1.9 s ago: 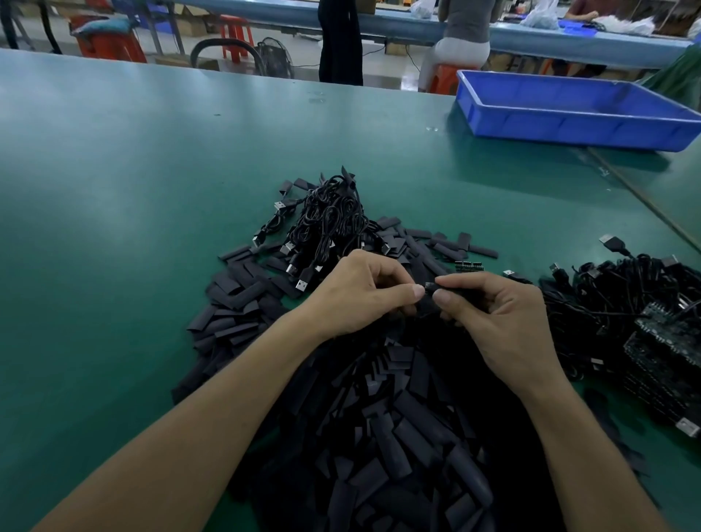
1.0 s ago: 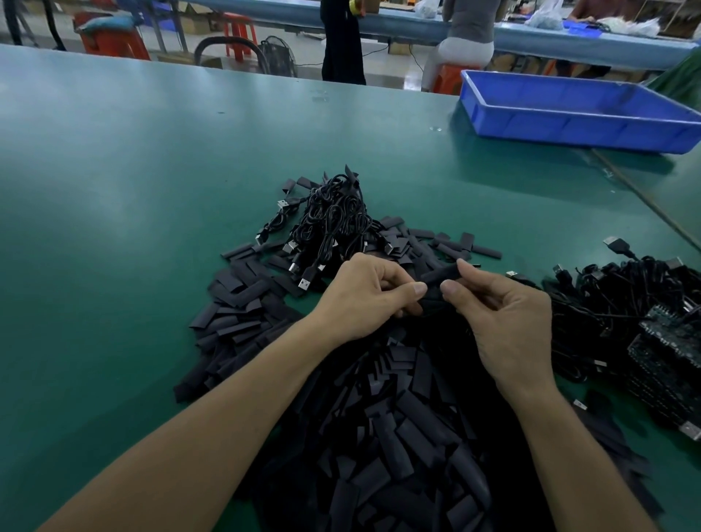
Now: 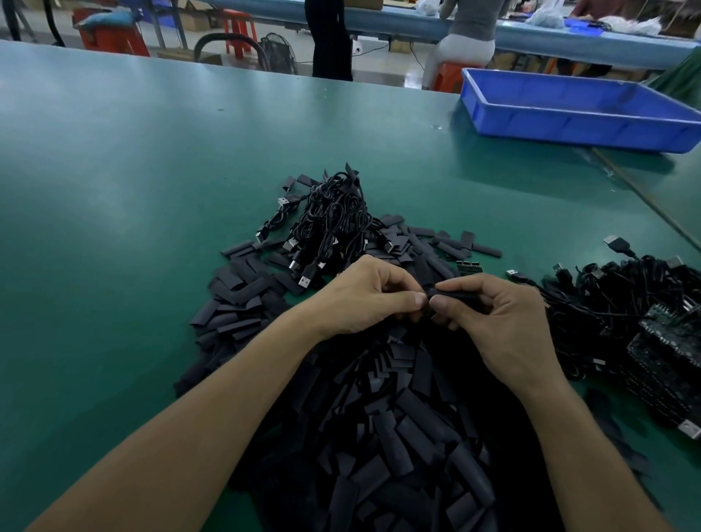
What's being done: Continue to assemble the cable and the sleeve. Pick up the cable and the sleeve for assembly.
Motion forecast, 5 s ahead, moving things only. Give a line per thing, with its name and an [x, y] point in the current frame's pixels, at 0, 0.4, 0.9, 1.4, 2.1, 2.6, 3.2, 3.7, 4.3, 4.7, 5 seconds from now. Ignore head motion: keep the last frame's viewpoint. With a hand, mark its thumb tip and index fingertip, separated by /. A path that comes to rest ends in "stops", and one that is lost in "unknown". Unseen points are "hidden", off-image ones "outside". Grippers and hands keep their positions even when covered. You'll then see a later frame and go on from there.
black USB cable with circuit board: [412, 314] [410, 308] [412, 312] [376, 259] [349, 220] [339, 227] hidden hidden hidden hidden hidden
black flat sleeve: [451, 295] [441, 280] [439, 278] [426, 223] hidden hidden hidden hidden hidden hidden hidden
black USB cable with circuit board: hidden hidden hidden [460, 298] [471, 295] [453, 301] [398, 245] [401, 275] [398, 295] [405, 300] [405, 301]
black flat sleeve: hidden hidden hidden hidden hidden hidden hidden [435, 314] [447, 292] [464, 286] [472, 284]
left hand: [421, 298]/[422, 309] [420, 289]/[416, 304] [421, 293]/[419, 308] [405, 237]/[403, 257] [406, 195]/[408, 186] [468, 282]/[454, 282] [380, 171]/[384, 177] [421, 245]/[436, 205] [414, 274]/[418, 270] [416, 280]/[423, 274] [416, 281]/[423, 276]
right hand: [430, 302]/[436, 285] [447, 279]/[473, 256] [438, 285]/[454, 258] [470, 269]/[477, 238] [483, 266]/[489, 269] [469, 269]/[463, 277] [514, 269]/[525, 247] [416, 325]/[408, 300] [453, 279]/[464, 280] [445, 289]/[452, 269] [459, 284]/[454, 258]

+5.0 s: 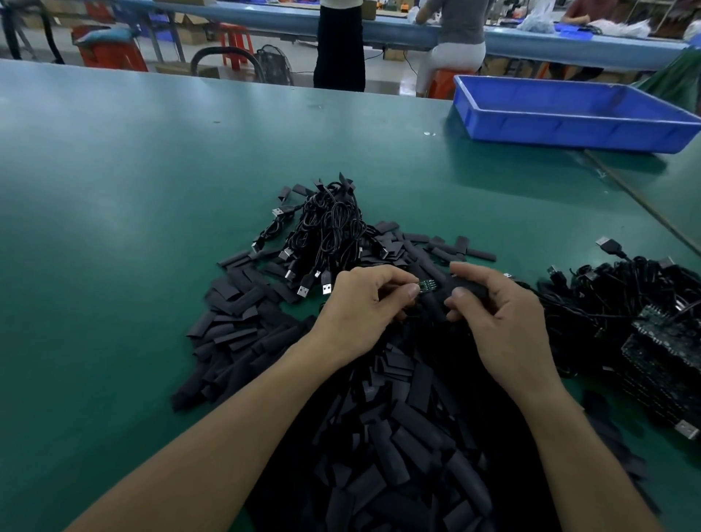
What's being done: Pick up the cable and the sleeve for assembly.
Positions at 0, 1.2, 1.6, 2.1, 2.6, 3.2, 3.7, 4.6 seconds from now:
black USB cable with circuit board: [401, 307] [406, 311] [406, 315] stops
black flat sleeve: [466, 290] [460, 294] [449, 304] [458, 298] [455, 302] [453, 303] [445, 299] [434, 285]
left hand: [411, 287]/[418, 283] [415, 288]/[425, 290] [418, 294]/[427, 295] [420, 293]/[417, 301] [416, 298]/[420, 306] [420, 300]/[420, 310] stops
right hand: [453, 289]/[448, 264] [441, 298]/[446, 277] [433, 311]/[427, 287] [438, 300]/[440, 287] [434, 304]/[434, 289] [435, 299]/[434, 294] [425, 305]/[432, 281] [441, 287]/[446, 263]

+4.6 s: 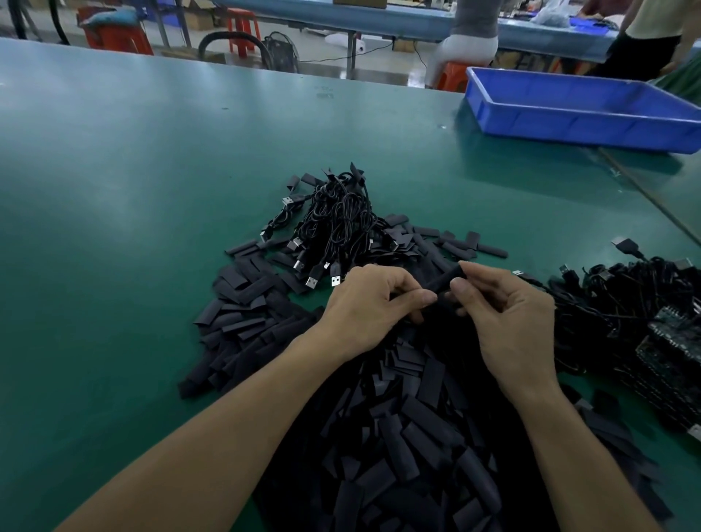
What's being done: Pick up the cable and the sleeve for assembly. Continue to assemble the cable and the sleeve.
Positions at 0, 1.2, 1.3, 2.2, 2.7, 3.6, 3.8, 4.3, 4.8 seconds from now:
black USB cable with circuit board: [414, 314] [356, 203] [351, 210] [348, 222] hidden hidden hidden hidden hidden
black flat sleeve: [445, 280] [354, 147] [334, 145] hidden hidden hidden hidden hidden hidden
black USB cable with circuit board: hidden [464, 302] [465, 302] [459, 301] [454, 281] [414, 290] [397, 281] [405, 294] [398, 294]
black flat sleeve: hidden hidden hidden hidden hidden [441, 294] [446, 303] [458, 270] [482, 277]
black USB cable with circuit board: hidden hidden hidden [480, 307] [503, 288] hidden hidden hidden [449, 319]
left hand: [431, 292]/[425, 304] [371, 168]/[358, 173] [362, 178]/[336, 157] [478, 278]/[462, 277] [441, 233]/[449, 244] [423, 265]/[424, 260] [400, 253]/[403, 253] [413, 271]/[408, 273] [415, 277]/[419, 266]
right hand: [451, 282]/[459, 258] [467, 289]/[477, 272] [471, 286]/[473, 273] [478, 275]/[466, 280] [521, 254]/[517, 262] [431, 302]/[433, 281] [433, 299]/[434, 283] [450, 277]/[457, 271] [470, 278]/[469, 265]

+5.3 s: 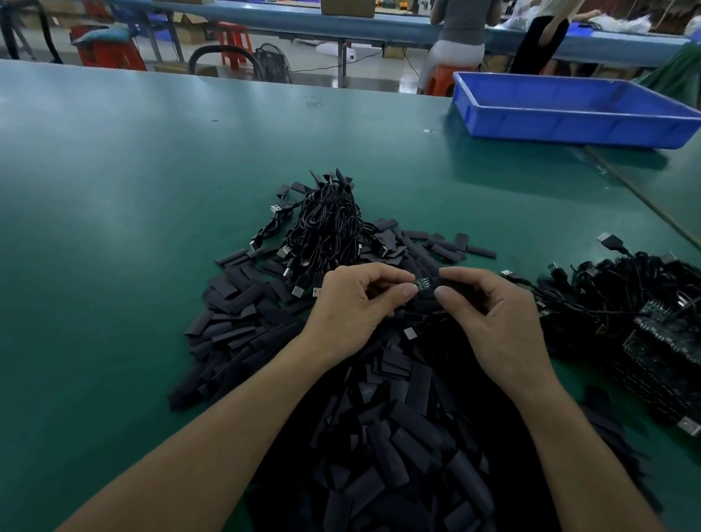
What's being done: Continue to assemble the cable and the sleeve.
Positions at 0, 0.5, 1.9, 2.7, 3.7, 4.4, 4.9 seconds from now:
black USB cable with circuit board: [394, 305] [396, 306] [394, 306] [397, 316] [396, 315] [403, 299] [349, 217]
black flat sleeve: [456, 287] [457, 291] [451, 295] [445, 299] [429, 281] [450, 274] [365, 167]
black USB cable with circuit board: [438, 322] [438, 322] [438, 322] [438, 322] [438, 322] [438, 322] [454, 308]
left hand: [411, 289]/[417, 280] [411, 285]/[419, 283] [409, 282]/[411, 290] [412, 291]/[409, 307] [408, 293]/[411, 304] [422, 301]/[416, 296] [362, 192]/[356, 185]
right hand: [438, 289]/[437, 270] [436, 293]/[441, 278] [432, 296]/[437, 285] [421, 301]/[423, 286] [431, 289]/[444, 266] [462, 273]/[465, 263] [470, 283]/[464, 292]

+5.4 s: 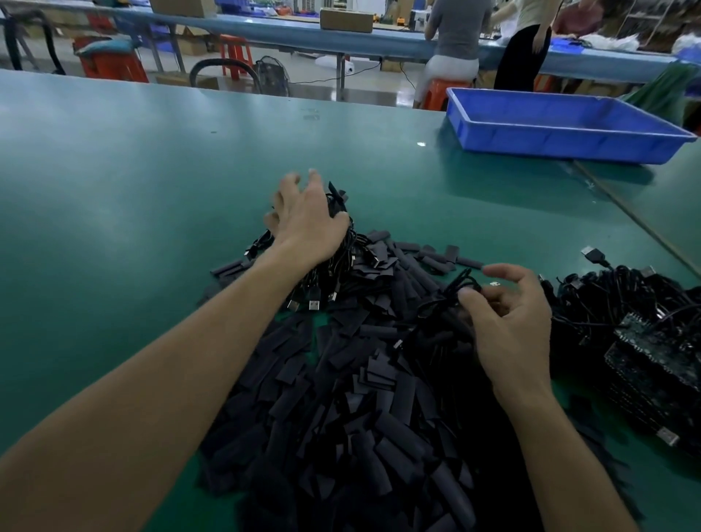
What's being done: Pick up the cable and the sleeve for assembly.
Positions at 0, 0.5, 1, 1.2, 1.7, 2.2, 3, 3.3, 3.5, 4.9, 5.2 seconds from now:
black USB cable with circuit board: [458, 292] [440, 276] [353, 240] [366, 298] [378, 312] [380, 312] [378, 316] [377, 315] [377, 315] [375, 325] [374, 326]
black flat sleeve: hidden hidden [433, 318] [434, 318] [437, 312] [442, 299] [445, 302] [451, 302] [446, 301] [429, 310] [427, 310]
left hand: [342, 217]/[317, 186] [445, 242]/[441, 275] [375, 215]/[375, 227] [393, 271]/[381, 283] [395, 291]/[386, 283] [392, 288]/[396, 302] [392, 292]/[398, 299] [390, 289]/[396, 299] [391, 289]/[396, 299] [396, 311]/[396, 306] [395, 314]/[397, 310]
right hand: [462, 286]/[480, 271] [440, 291]/[439, 262] [414, 319]/[423, 297] [414, 318]/[416, 301] [418, 312]/[420, 313] [426, 304]/[427, 286] [423, 302]/[428, 289] [430, 296]/[434, 291] [425, 301]/[431, 290] [413, 312]/[415, 300] [410, 314]/[410, 300]

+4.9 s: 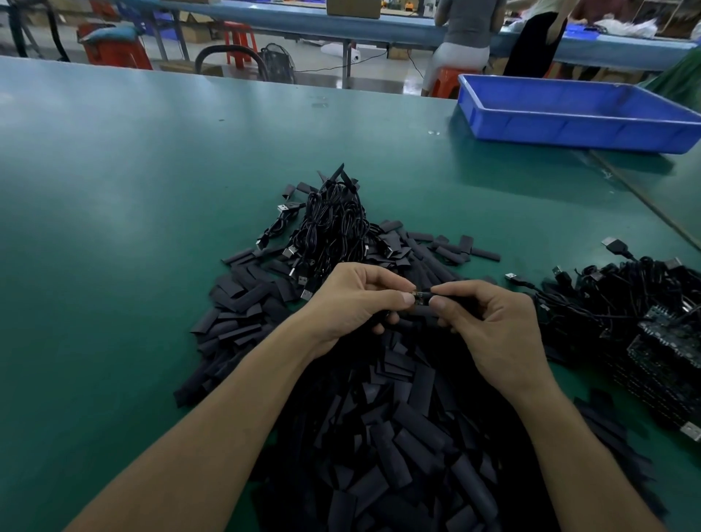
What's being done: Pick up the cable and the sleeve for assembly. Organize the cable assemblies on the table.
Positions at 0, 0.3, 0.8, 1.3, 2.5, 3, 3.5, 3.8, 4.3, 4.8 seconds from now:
black USB cable with circuit board: [390, 315] [389, 316] [390, 319] [388, 317] [340, 214] hidden hidden hidden hidden hidden
black flat sleeve: [447, 299] [444, 300] [439, 300] [429, 281] [338, 169] hidden hidden hidden hidden hidden
bunch of black cables joined by a circuit board strip: hidden hidden hidden hidden [653, 311] [653, 311] [653, 311] [662, 314] [643, 272] [630, 210]
left hand: [411, 301]/[412, 296] [411, 304]/[413, 299] [412, 308]/[412, 301] [412, 302]/[404, 285] [345, 177]/[316, 154] [376, 243]/[384, 233] [372, 295]/[376, 291] stops
right hand: [429, 302]/[432, 289] [427, 303]/[428, 289] [420, 305]/[423, 293] [425, 293]/[443, 265] [439, 294]/[436, 288] [472, 291]/[459, 287] [636, 320]/[632, 332] [665, 339]/[644, 348] [614, 243]/[610, 259] [553, 225]/[594, 203]

